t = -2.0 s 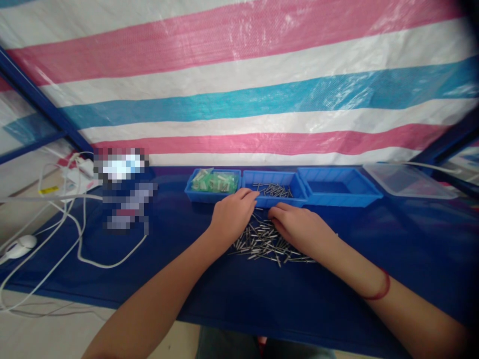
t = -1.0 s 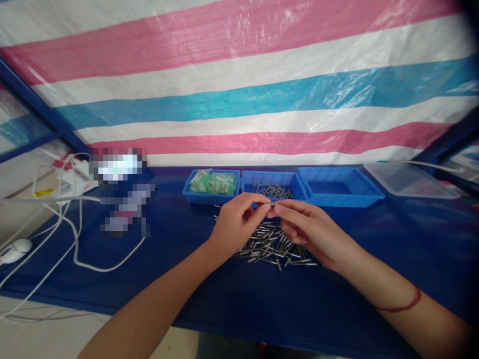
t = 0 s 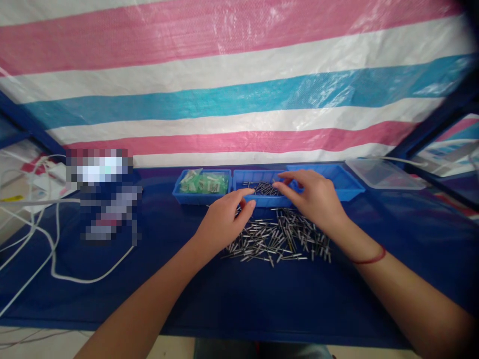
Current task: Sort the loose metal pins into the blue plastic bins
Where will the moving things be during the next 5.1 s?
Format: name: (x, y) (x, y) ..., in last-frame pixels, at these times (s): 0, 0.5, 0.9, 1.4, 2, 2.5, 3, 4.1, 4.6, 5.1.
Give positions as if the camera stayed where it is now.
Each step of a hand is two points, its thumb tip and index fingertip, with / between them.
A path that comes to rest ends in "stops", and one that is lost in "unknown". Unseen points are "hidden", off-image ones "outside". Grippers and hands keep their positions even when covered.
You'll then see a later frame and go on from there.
pile of loose metal pins: (273, 237) (273, 237) (273, 237) (273, 237) (273, 237) (273, 237) (273, 237) (273, 237) (273, 237) (261, 234)
metal pin: hidden hidden hidden (241, 219) (252, 213) (252, 212) (255, 208) hidden hidden hidden
left hand: (255, 204)/(257, 194) (246, 210)/(247, 216) (230, 215)/(229, 225) (233, 218)/(238, 224) (250, 216)/(251, 217) (251, 217)/(251, 217) (254, 211)/(254, 212) unknown
right hand: (277, 185)/(277, 180) (309, 217)/(312, 224) (268, 223)/(259, 226) (251, 222)/(251, 226) (257, 219)/(253, 221) (256, 217)/(252, 221) (255, 214)/(253, 217) (278, 188)/(278, 171) (264, 216)/(259, 220) (283, 239)/(273, 225)

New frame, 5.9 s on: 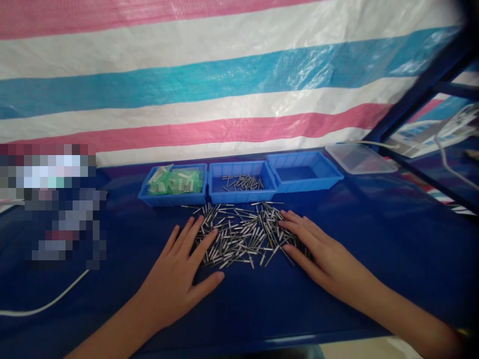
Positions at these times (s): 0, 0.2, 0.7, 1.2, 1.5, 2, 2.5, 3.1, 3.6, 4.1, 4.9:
pile of loose metal pins: (243, 234) (243, 235) (238, 236) (235, 237) (236, 238) (231, 245) (227, 250) (243, 253) stops
metal pin: hidden hidden hidden hidden hidden hidden hidden hidden (238, 209) (243, 199) hidden
left hand: (217, 274)/(218, 232) (215, 267)/(218, 236) (203, 250)/(194, 213) (213, 244)/(203, 211) (221, 253)/(210, 218) (228, 252)/(223, 221) (187, 201)/(191, 195) (200, 185)/(204, 164) (233, 213)/(236, 208) (237, 210)/(236, 208) (223, 199)/(223, 205)
right hand: (289, 249)/(278, 225) (297, 239)/(285, 225) (273, 270)/(269, 217) (264, 249)/(264, 206) (262, 245)/(263, 209) (239, 253)/(234, 221) (244, 233)/(242, 226) (231, 261)/(227, 256) (244, 215)/(238, 210) (253, 197)/(251, 194) outside

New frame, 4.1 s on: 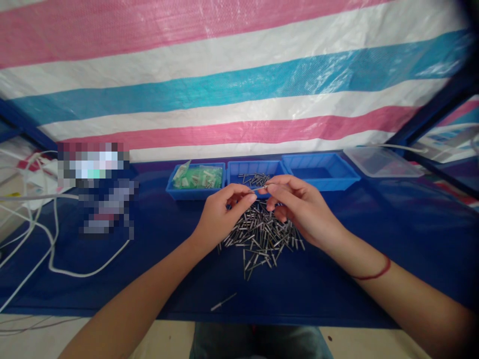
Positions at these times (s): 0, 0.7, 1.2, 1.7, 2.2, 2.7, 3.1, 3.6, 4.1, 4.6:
pile of loose metal pins: (260, 233) (260, 233) (260, 233) (260, 233) (249, 229) (254, 225) (256, 222) (266, 222) stops
metal pin: hidden hidden hidden hidden hidden hidden hidden (259, 193) (255, 200) (275, 182)
left hand: (254, 199)/(253, 197) (241, 189)/(241, 195) (250, 197)/(250, 201) (240, 199)/(242, 202) (220, 248)/(224, 249) (263, 248)/(256, 213) (257, 223)/(251, 202) (259, 208)/(256, 197) (248, 204)/(250, 200) (251, 209)/(255, 198)
right hand: (269, 186)/(267, 185) (236, 343)/(213, 334) outside unknown

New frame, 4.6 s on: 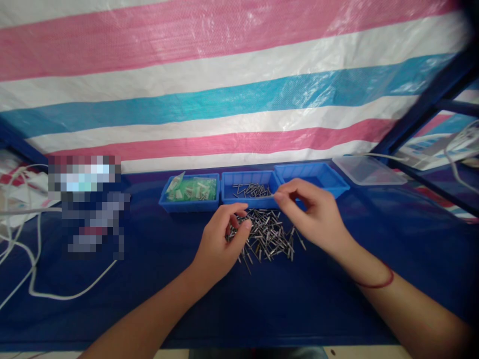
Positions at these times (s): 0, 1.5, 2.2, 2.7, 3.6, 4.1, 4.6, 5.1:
metal pin: (268, 197) (321, 187) (321, 187) hidden hidden hidden hidden hidden
metal pin: hidden hidden hidden hidden (251, 218) (249, 218) (257, 203) hidden
left hand: (246, 223)/(249, 212) (239, 214)/(243, 212) (245, 219)/(248, 218) (253, 239)/(255, 238) (247, 224)/(251, 221) (244, 219)/(246, 216) (248, 223)/(249, 215) (267, 255)/(266, 237)
right hand: (278, 196)/(280, 204) (260, 216)/(256, 211) (260, 216)/(258, 218) (303, 179)/(303, 176) (256, 220)/(248, 221) (251, 222)/(245, 224) (272, 202)/(273, 207) (297, 180)/(296, 171)

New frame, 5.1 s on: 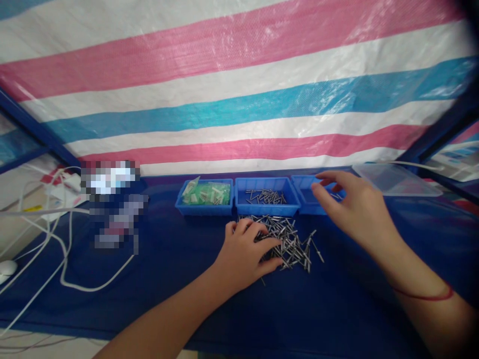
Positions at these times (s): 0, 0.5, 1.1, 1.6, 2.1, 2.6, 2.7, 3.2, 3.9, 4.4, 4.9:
metal pin: hidden (272, 231) (267, 224) (268, 227) (314, 173) hidden hidden hidden hidden hidden hidden
left hand: (282, 263)/(282, 245) (272, 239)/(271, 236) (263, 229)/(266, 226) (268, 233)/(268, 230) (262, 231)/(264, 221) (265, 239)/(263, 236) (263, 237)/(261, 237) (262, 228)/(263, 228) (270, 234)/(269, 228) (271, 235)/(271, 234) (274, 236)/(267, 235)
right hand: (315, 187)/(314, 179) (277, 228)/(271, 227) (270, 228)/(265, 223) (274, 228)/(268, 228) (325, 183)/(322, 188) (305, 197)/(304, 201) (299, 203)/(299, 208) (268, 232)/(264, 232) (271, 229)/(268, 234) (270, 227)/(268, 228) (271, 232)/(265, 230)

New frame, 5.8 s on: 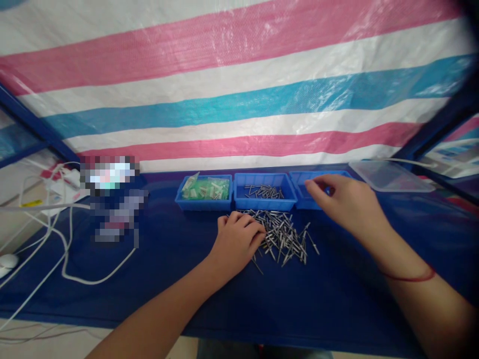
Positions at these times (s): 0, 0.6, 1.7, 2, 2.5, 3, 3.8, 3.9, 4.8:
metal pin: hidden (260, 215) (261, 210) (316, 172) hidden hidden hidden hidden hidden
left hand: (265, 235)/(266, 235) (256, 215)/(258, 215) (260, 218)/(256, 211) (268, 238)/(265, 227) (262, 234)/(259, 234) (260, 221)/(263, 223) (260, 220)/(263, 216) (260, 221)/(264, 215) (271, 244)/(272, 236)
right hand: (308, 184)/(310, 189) (266, 227)/(257, 222) (277, 212)/(272, 214) (325, 173)/(321, 173) (278, 213)/(273, 214) (267, 223)/(264, 222) (271, 216)/(269, 216) (274, 215)/(272, 214) (315, 182)/(315, 171)

